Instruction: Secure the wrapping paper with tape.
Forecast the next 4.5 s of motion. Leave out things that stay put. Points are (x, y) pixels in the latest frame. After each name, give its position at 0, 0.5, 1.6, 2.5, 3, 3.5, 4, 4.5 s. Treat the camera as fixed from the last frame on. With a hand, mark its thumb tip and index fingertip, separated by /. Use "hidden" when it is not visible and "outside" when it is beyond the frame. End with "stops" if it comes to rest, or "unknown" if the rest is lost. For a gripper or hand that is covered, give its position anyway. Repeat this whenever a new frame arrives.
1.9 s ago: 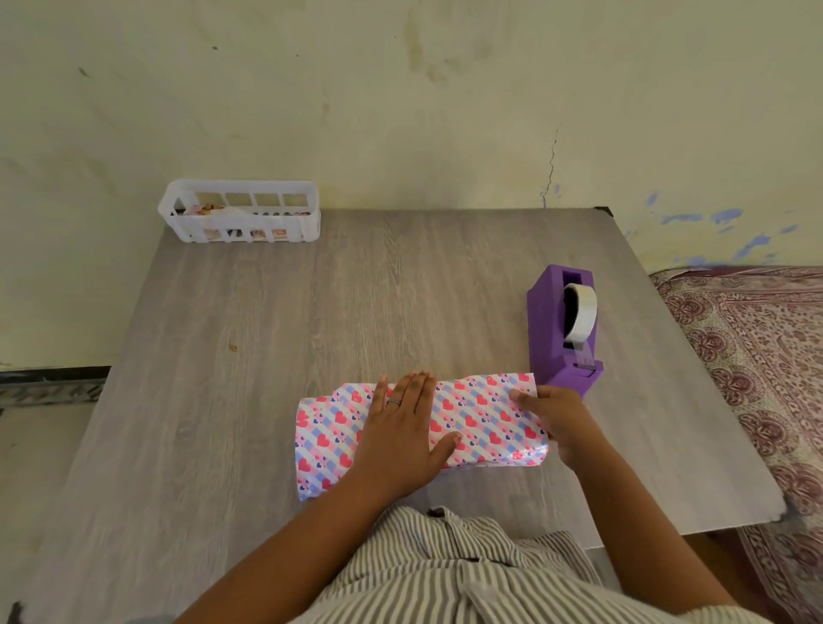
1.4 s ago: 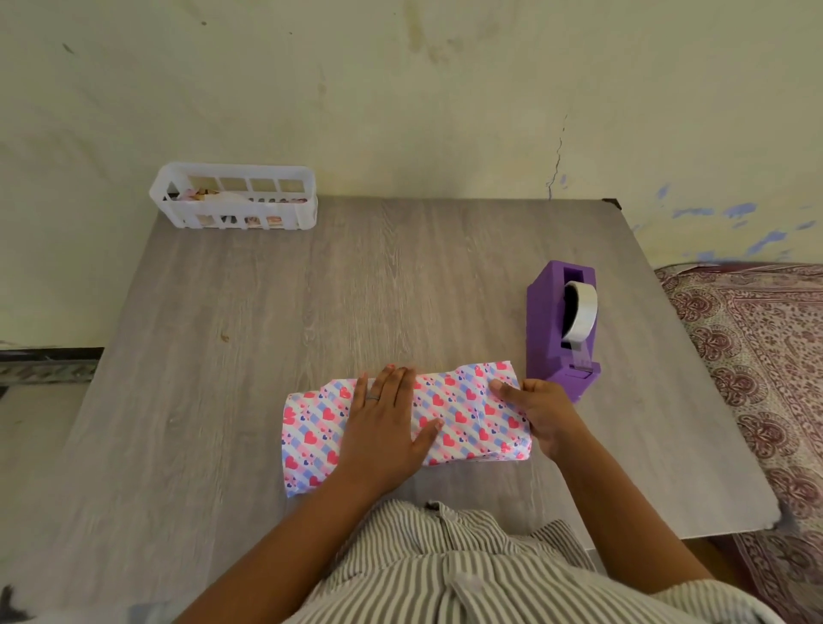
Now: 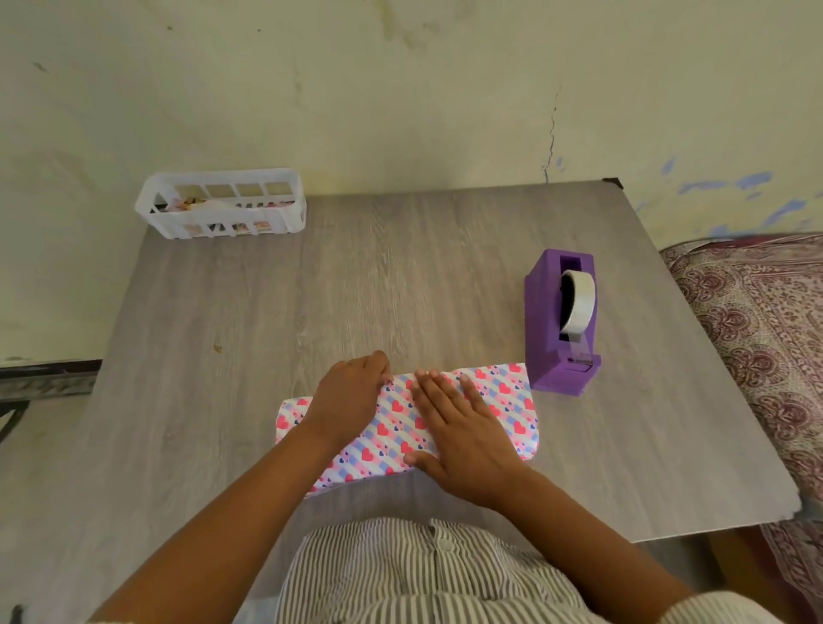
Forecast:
heart-patterned wrapping paper package: (406, 423) (403, 425) (382, 381) (365, 380) (376, 394) stops
piece of clear tape: hidden hidden hidden hidden hidden hidden (591, 346) (581, 370)
left hand: (391, 373)/(388, 370) (393, 407)/(389, 384) (376, 343)/(379, 336) (410, 397)/(388, 324) (422, 415)/(408, 353) stops
right hand: (404, 447)/(420, 388) (400, 436)/(418, 390) (413, 387)/(410, 365) (403, 436)/(377, 400) (583, 343)/(584, 350) (579, 349)/(576, 350) (587, 359)/(590, 348) (576, 374)/(577, 376)

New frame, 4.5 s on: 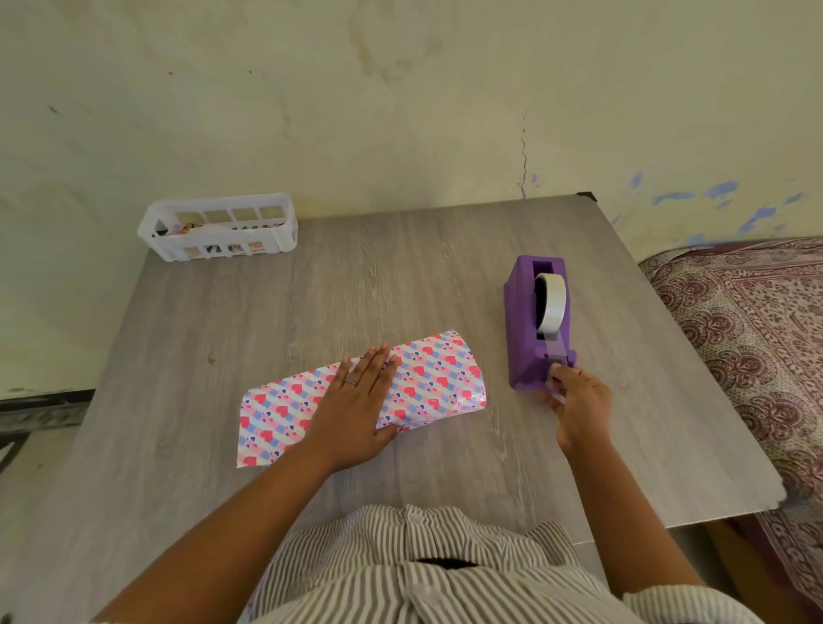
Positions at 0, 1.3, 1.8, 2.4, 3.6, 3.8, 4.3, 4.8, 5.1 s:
piece of clear tape: (557, 365) (430, 410) (411, 425) (402, 417) (412, 412) hidden hidden hidden hidden
left hand: (407, 414)/(390, 360) (403, 413)/(398, 359) (404, 398)/(393, 343) (404, 397)/(393, 343) (411, 406)/(394, 347) (407, 406)/(393, 349) (409, 407)/(394, 349) stops
right hand: (554, 370)/(553, 371) (437, 407)/(432, 414) (418, 420)/(413, 429) (404, 412)/(395, 422) (407, 403)/(421, 408) (411, 404)/(420, 403) (449, 377)/(448, 386) (460, 372)/(475, 364) (500, 369)/(499, 368)

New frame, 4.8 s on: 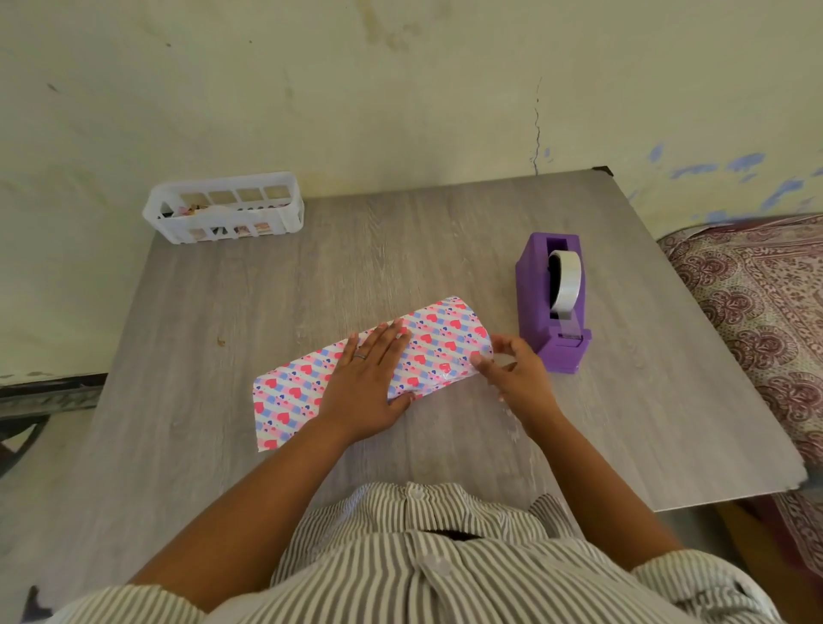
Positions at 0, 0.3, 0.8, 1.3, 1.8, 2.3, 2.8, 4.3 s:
piece of clear tape: hidden hidden hidden hidden (573, 329) (571, 343) (567, 377) (441, 361)
left hand: (419, 388)/(404, 332) (424, 384)/(405, 330) (425, 381)/(405, 331) (426, 384)/(404, 331) (420, 380)/(400, 340) (420, 377)/(399, 340) (420, 377)/(398, 343) (411, 370)/(389, 328)
right hand: (470, 352)/(486, 344) (511, 348)/(511, 348) (569, 316)/(570, 331) (568, 309)/(574, 312) (569, 344)/(574, 339) (565, 346)/(565, 348) (573, 375)/(569, 378) (437, 353)/(458, 347)

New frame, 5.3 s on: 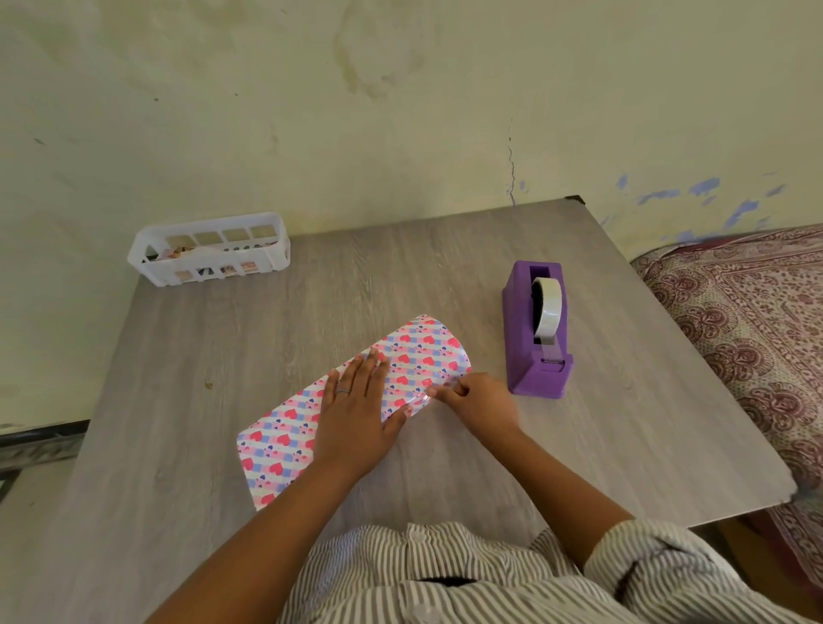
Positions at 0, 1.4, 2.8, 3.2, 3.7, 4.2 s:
piece of clear tape: hidden hidden (556, 368) (554, 368) (529, 392) (489, 408)
left hand: (405, 399)/(379, 366) (405, 400)/(378, 368) (402, 404)/(377, 365) (405, 404)/(378, 365) (412, 407)/(376, 346) (358, 446)/(320, 362)
right hand: (427, 386)/(456, 406) (546, 351)/(551, 352) (553, 373)/(552, 386) (554, 376)/(551, 390) (539, 399)/(526, 392) (485, 411)/(491, 392)

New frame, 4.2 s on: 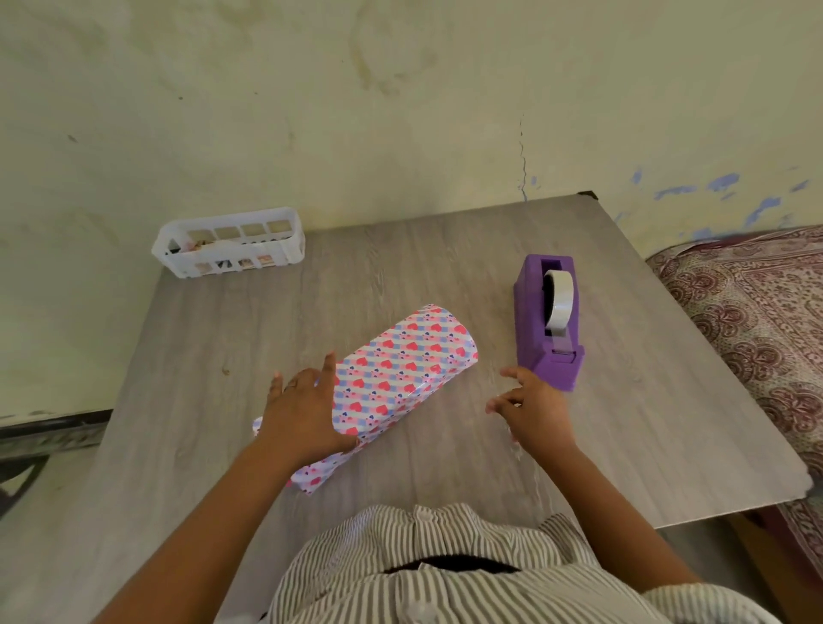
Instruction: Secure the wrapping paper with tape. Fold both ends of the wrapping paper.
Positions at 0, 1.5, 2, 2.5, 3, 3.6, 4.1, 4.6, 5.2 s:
heart-patterned wrapping paper package: (368, 392) (396, 386) (400, 388) (398, 387) (357, 401) (362, 397) (406, 349) (414, 334) (420, 329)
piece of clear tape: (496, 396) (396, 442) (395, 446) hidden hidden hidden hidden hidden hidden
left hand: (367, 430)/(331, 349) (394, 447)/(367, 370) (383, 459)/(369, 377) (404, 440)/(367, 375) (347, 437)/(330, 349) (442, 418)/(426, 331) (468, 381)/(422, 284) (471, 360)/(399, 273) (463, 336)/(354, 260)
right hand: (492, 400)/(498, 381) (394, 439)/(402, 438) (392, 442)/(407, 444) (392, 439)/(409, 451) (442, 452)/(450, 453) (458, 375)/(477, 380) (451, 332)/(465, 321) (474, 286)/(476, 283) (444, 321)/(480, 264)

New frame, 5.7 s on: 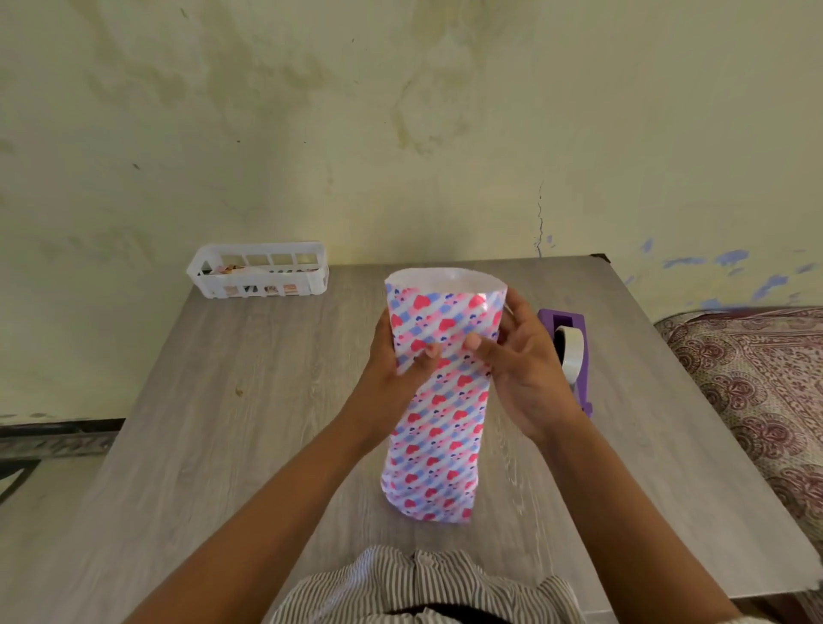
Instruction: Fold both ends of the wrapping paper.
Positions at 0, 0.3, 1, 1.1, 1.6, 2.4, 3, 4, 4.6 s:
heart-patterned wrapping paper package: (438, 399) (433, 402) (440, 406) (442, 403) (423, 412) (416, 422) (444, 352) (463, 357) (443, 333)
left hand: (441, 338)/(417, 305) (414, 324)/(404, 311) (406, 307)/(441, 320) (390, 310)/(443, 325) (436, 326)/(427, 305) (387, 340)/(376, 327) (446, 388)/(405, 320) (412, 440)/(418, 431) (428, 409)/(361, 350)
right hand: (467, 346)/(476, 293) (449, 346)/(444, 330) (450, 345)/(450, 324) (440, 354)/(448, 329) (426, 387)/(437, 343) (407, 393)/(425, 343) (462, 314)/(468, 282) (486, 283)/(489, 277) (453, 304)/(467, 274)

